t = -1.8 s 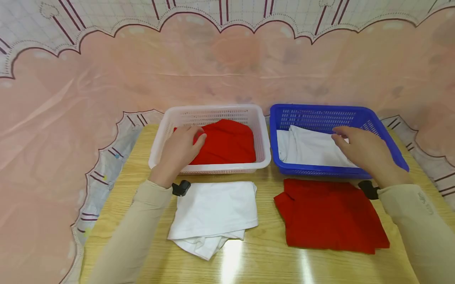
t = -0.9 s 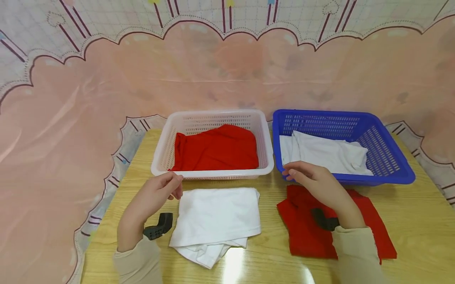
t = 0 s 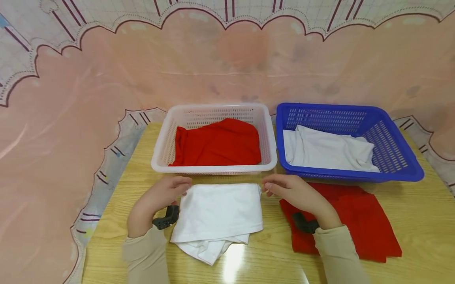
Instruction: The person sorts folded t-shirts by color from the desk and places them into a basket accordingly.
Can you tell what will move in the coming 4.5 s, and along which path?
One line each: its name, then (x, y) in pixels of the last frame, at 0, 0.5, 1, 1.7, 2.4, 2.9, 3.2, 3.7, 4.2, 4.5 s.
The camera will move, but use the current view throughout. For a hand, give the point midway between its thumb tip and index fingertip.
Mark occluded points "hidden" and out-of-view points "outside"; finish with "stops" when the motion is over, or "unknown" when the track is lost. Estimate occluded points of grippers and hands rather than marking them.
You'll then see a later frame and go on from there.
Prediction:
folded white t-shirt: (219, 218) (219, 218) (218, 214) (224, 217) (234, 218) (254, 210) (260, 201) (260, 188) (259, 174) (257, 172)
left hand: (186, 184) (185, 183) (194, 184) (212, 188) (224, 192) (231, 196) (231, 194) (224, 189) (226, 177) (227, 172)
right hand: (259, 185) (253, 188) (238, 190) (235, 188) (240, 192) (256, 183) (268, 171) (284, 158) (291, 150) (286, 155)

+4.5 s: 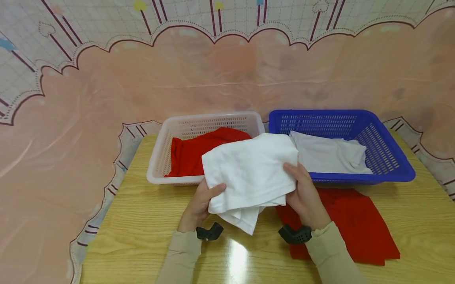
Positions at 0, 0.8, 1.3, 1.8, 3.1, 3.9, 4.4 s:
folded white t-shirt: (250, 176) (252, 171) (258, 165) (270, 152) (299, 137) (317, 139) (318, 140)
left hand: (221, 178) (217, 167) (213, 161) (224, 149) (266, 138) (287, 145) (288, 146)
right hand: (277, 159) (272, 162) (282, 153) (298, 140) (318, 133) (338, 134) (338, 131)

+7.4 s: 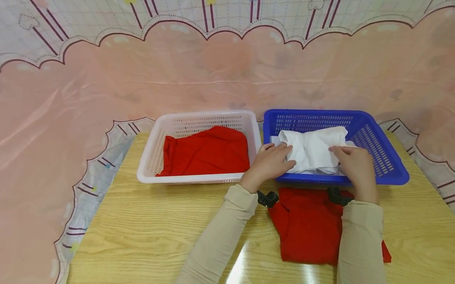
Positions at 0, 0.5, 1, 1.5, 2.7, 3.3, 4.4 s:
left hand: (289, 154) (289, 157) (289, 155) (288, 156) (282, 175) (271, 195) (263, 213)
right hand: (328, 147) (327, 150) (331, 144) (335, 141) (321, 151) (331, 181) (350, 198)

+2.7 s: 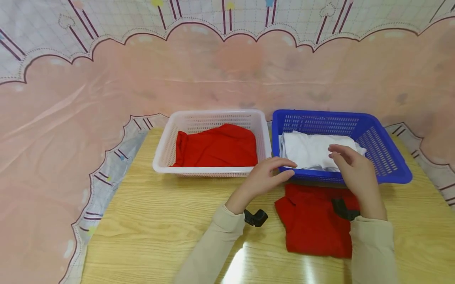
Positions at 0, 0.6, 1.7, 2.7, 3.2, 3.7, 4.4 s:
folded red t-shirt: (330, 220) (330, 220) (330, 220) (310, 222) (296, 217) (289, 216) (291, 216)
left hand: (290, 170) (279, 188) (270, 206) (264, 200) (255, 190) (241, 199) (257, 216)
right hand: (328, 149) (336, 177) (354, 196) (330, 195) (315, 199) (306, 202) (306, 202)

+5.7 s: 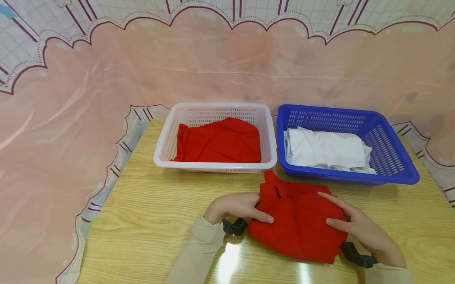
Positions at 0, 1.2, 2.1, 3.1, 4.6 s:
folded red t-shirt: (299, 219) (296, 192) (264, 152) (219, 134) (222, 138)
left hand: (258, 218) (259, 185) (220, 144) (184, 130) (200, 139)
right hand: (318, 205) (331, 187) (308, 141) (248, 130) (239, 142)

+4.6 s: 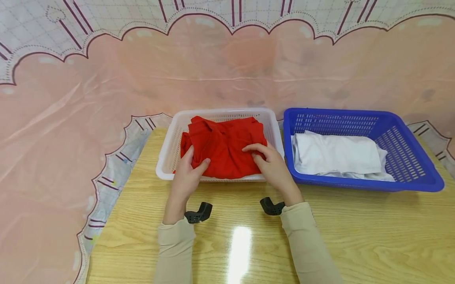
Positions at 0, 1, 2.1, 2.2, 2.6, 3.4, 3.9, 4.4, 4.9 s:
left hand: (203, 151) (200, 149) (201, 153) (201, 154) (201, 154) (201, 154) (201, 153) (200, 154) (195, 156)

